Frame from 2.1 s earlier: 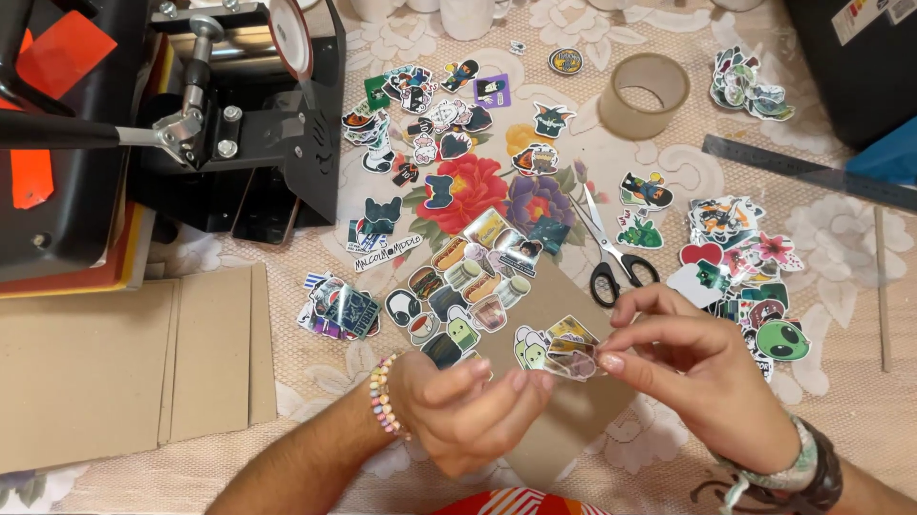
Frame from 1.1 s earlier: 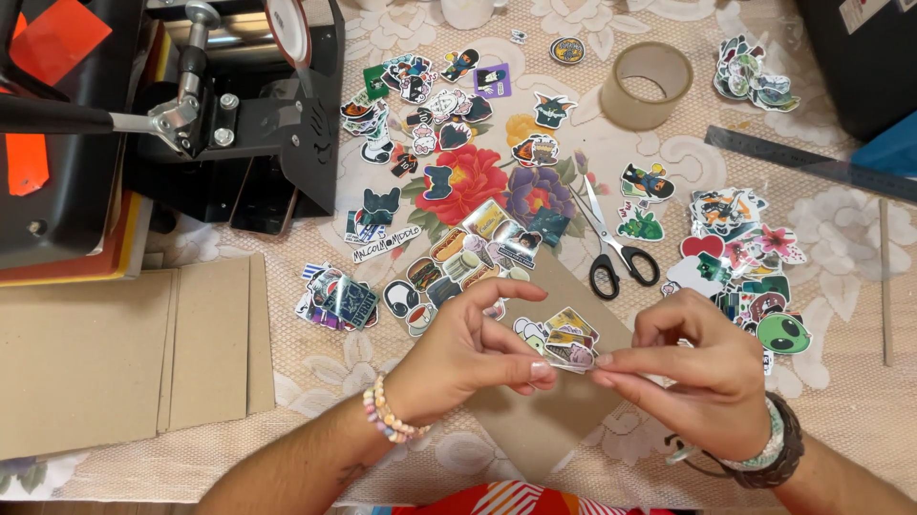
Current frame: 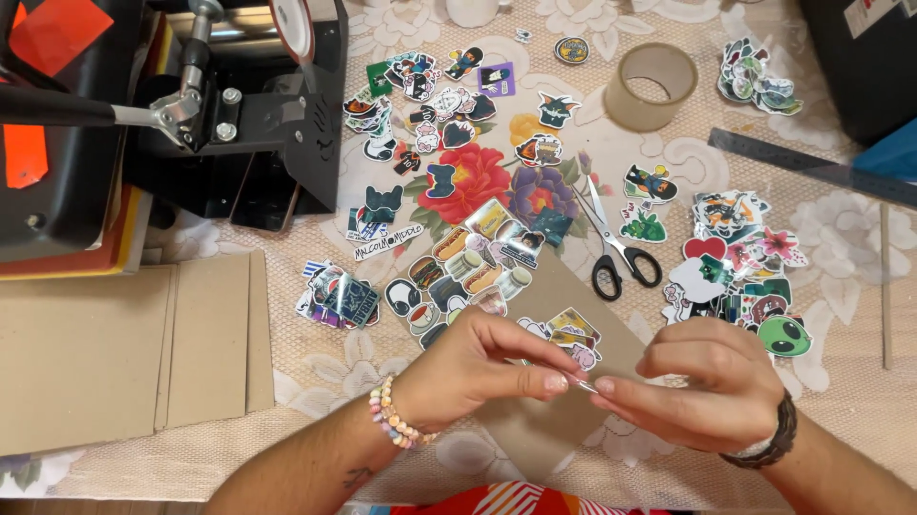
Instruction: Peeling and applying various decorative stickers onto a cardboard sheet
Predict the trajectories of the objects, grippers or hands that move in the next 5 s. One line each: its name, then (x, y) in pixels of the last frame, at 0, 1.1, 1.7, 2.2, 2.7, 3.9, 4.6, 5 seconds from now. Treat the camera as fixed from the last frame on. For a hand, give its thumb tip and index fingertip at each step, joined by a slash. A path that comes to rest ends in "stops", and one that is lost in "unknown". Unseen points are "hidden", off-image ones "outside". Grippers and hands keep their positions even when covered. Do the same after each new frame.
black-handled scissors: (610, 242) (610, 242) (608, 241) (624, 293) (609, 355) (609, 278) (605, 266) (605, 266)
strip of clear tape: (580, 382) (575, 340) (572, 337) (578, 319) (587, 304) hidden hidden hidden
left hand: (562, 386)/(577, 368) (558, 346)/(558, 332) (543, 342)/(552, 325) (554, 323)/(560, 299) (572, 307)/(577, 293) (552, 279)/(553, 260) (443, 301)/(439, 283) (435, 300)/(430, 278)
right hand: (595, 390)/(607, 378) (614, 344)/(622, 298) (609, 274)/(620, 243) (574, 350)/(599, 323) (550, 377)/(566, 338) (618, 309)/(625, 275) (579, 375)/(584, 353) (589, 347)/(586, 337)

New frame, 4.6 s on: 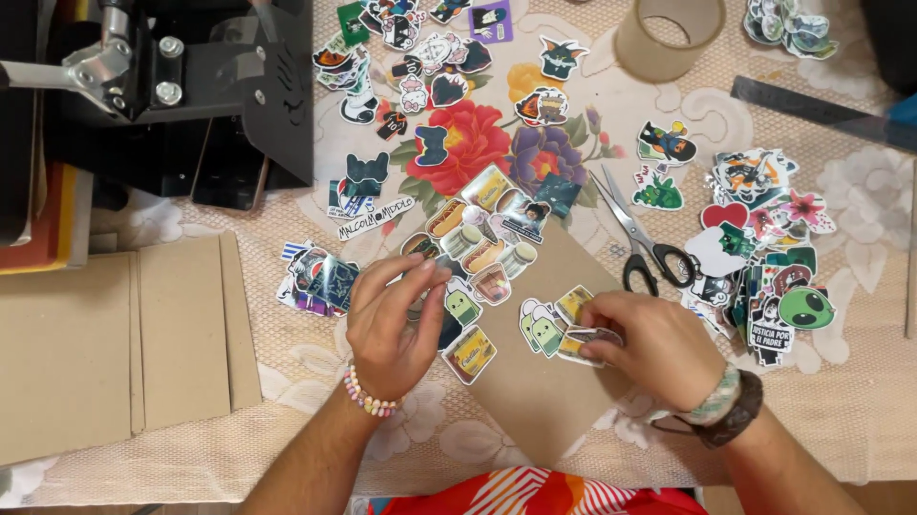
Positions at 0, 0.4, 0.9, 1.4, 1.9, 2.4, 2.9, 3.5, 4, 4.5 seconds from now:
green mate cup sticker: (545, 332) (545, 332) (539, 327) (568, 259) (514, 388) (509, 400) (514, 396) (494, 335) (487, 326) (500, 324)
green mate cup sticker: (529, 325) (529, 325) (524, 330) (520, 309) (520, 309) (520, 309) (520, 309) (520, 309) (520, 309) hidden
pink ice cream cone sticker: (599, 336) (605, 344) (613, 343) (621, 343) stops
left hand: (441, 283)/(435, 265) (431, 282)/(425, 260) (431, 278)/(424, 253) (429, 283)/(421, 258) (489, 468)/(499, 482) (494, 468)/(497, 471) (480, 430)/(482, 420) (477, 311)/(458, 236) (473, 309)/(456, 232) (488, 304)/(476, 219)
right hand: (585, 351)/(590, 328) (598, 324)/(593, 312) (553, 324)/(551, 304) (589, 252)/(592, 237) (561, 413)/(542, 397) (557, 421)/(539, 409) (555, 414)/(540, 403) (500, 317)/(492, 280) (523, 333)/(518, 294) (509, 314)/(508, 274)

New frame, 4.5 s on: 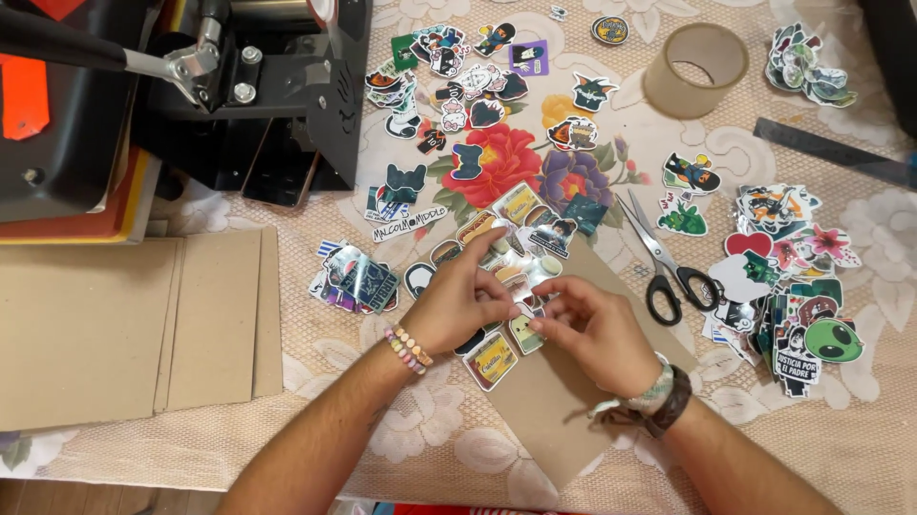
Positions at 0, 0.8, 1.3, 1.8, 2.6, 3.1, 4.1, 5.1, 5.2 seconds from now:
black-handled scissors: (663, 260) (663, 260) (663, 260) (663, 260) (663, 260) (663, 260) (651, 246) (591, 334) (592, 334)
green mate cup sticker: (524, 332) (504, 326) (504, 326) (507, 324) stops
green mate cup sticker: hidden hidden hidden hidden (568, 303) (593, 370) (525, 340) stops
left hand: (513, 314)/(505, 232) (485, 355)/(498, 268) (486, 353)/(504, 269) (510, 388)/(535, 307) (521, 362)/(515, 285) (476, 315)/(467, 301) (475, 319)/(483, 298) (471, 352)/(538, 333) (479, 359)/(540, 336)
right hand: (532, 327)/(532, 288) (529, 331)/(529, 295) (526, 333)/(527, 302) (528, 321)/(526, 297) (573, 306)/(576, 304) (612, 383)/(620, 379) (665, 280)/(662, 243) (549, 357)/(564, 339) (548, 355)/(565, 344)

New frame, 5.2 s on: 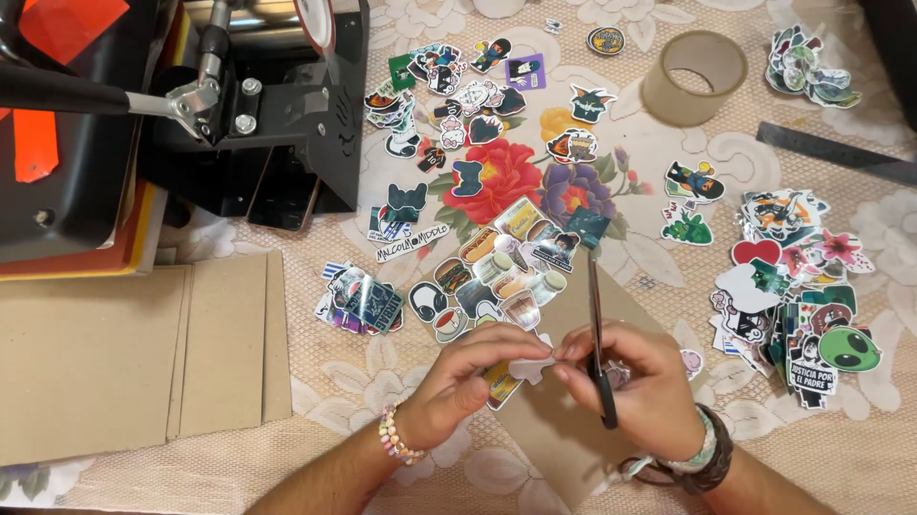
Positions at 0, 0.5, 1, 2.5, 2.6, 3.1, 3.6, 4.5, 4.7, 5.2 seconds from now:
black-handled scissors: (598, 351) (591, 338) (571, 394) (581, 299) (609, 263) (654, 245) stops
green mate cup sticker: (529, 368) (529, 368) (529, 368) (529, 368) (529, 368) (529, 368) (529, 368) (562, 330) (565, 377) (568, 394)
dark character sticker with lettering: (553, 248) (553, 248) (553, 248) (553, 248) (553, 248) (555, 249) (641, 209) (664, 212) stops
left hand: (483, 384)/(544, 356) (524, 366)/(524, 349) (499, 338)/(502, 327) (543, 371)/(538, 304) (529, 369)/(517, 312) (486, 326)/(467, 274) (475, 324)/(458, 271) (461, 387)/(482, 297) (487, 484)/(495, 342) (505, 510)/(528, 415)
right hand: (554, 373)/(570, 361) (551, 364)/(563, 354) (532, 429)/(549, 381) (586, 315)/(588, 286) (619, 314)/(625, 258) (571, 261)/(575, 226) (632, 223)/(633, 181) (570, 339)/(574, 321) (589, 370)/(581, 368) (600, 386)/(579, 390)

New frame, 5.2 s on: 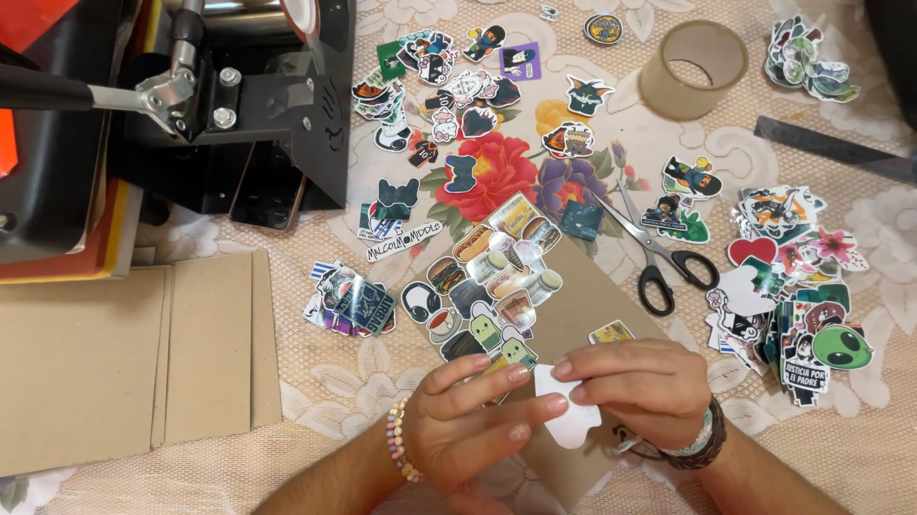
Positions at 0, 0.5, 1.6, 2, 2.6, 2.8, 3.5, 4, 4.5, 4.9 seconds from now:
black-handled scissors: (652, 248) (652, 248) (652, 248) (652, 248) (652, 248) (652, 248) (652, 248) (643, 241) (634, 250) (588, 337)
green mate cup sticker: (566, 406) (568, 399) (545, 326) (538, 334) (538, 339) (538, 337) (542, 340) (536, 333) stops
left hand: outside/(524, 427) outside/(538, 434) (505, 381)/(509, 272) (501, 388)/(516, 282) (518, 419)/(538, 307) (515, 416)/(538, 304) (521, 412)/(536, 293) (478, 292)/(471, 282) (420, 255)/(425, 245) (454, 267)/(457, 257)
right hand: (597, 393)/(575, 396) (589, 382)/(578, 388) (560, 335)/(559, 294) (547, 344)/(545, 309) (546, 340)/(541, 308) (545, 343)/(542, 314) (541, 324)/(556, 272) (623, 259)/(644, 221) (658, 283)/(646, 236) (553, 354)/(571, 310)

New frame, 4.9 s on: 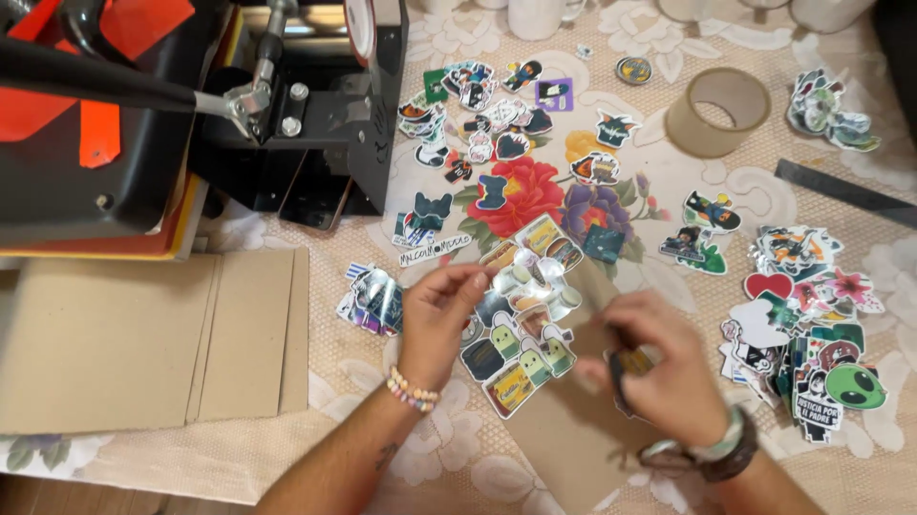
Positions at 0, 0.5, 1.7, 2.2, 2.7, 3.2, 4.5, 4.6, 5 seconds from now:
black-handled scissors: (613, 351) (584, 367) (605, 310) (712, 266) stops
yellow rectangular packet sticker: (631, 362) (631, 362) (631, 362) (631, 362) (630, 365) (589, 384) (583, 380) (578, 364) (583, 329)
left hand: (486, 279)/(489, 270) (520, 308)/(523, 300) (539, 300)/(539, 289) (495, 299)/(499, 283) (494, 302)/(498, 284) (531, 424)/(542, 410) (549, 368)/(523, 338) (551, 361)/(516, 316) (538, 338)/(501, 272)
right hand: (575, 368)/(594, 328) (548, 396)/(558, 380) (621, 342)/(609, 302) (649, 376)/(652, 359) (633, 374)/(638, 353) (631, 415)/(605, 400) (590, 385)/(604, 385) (594, 372)/(605, 362) (606, 332)/(605, 312)

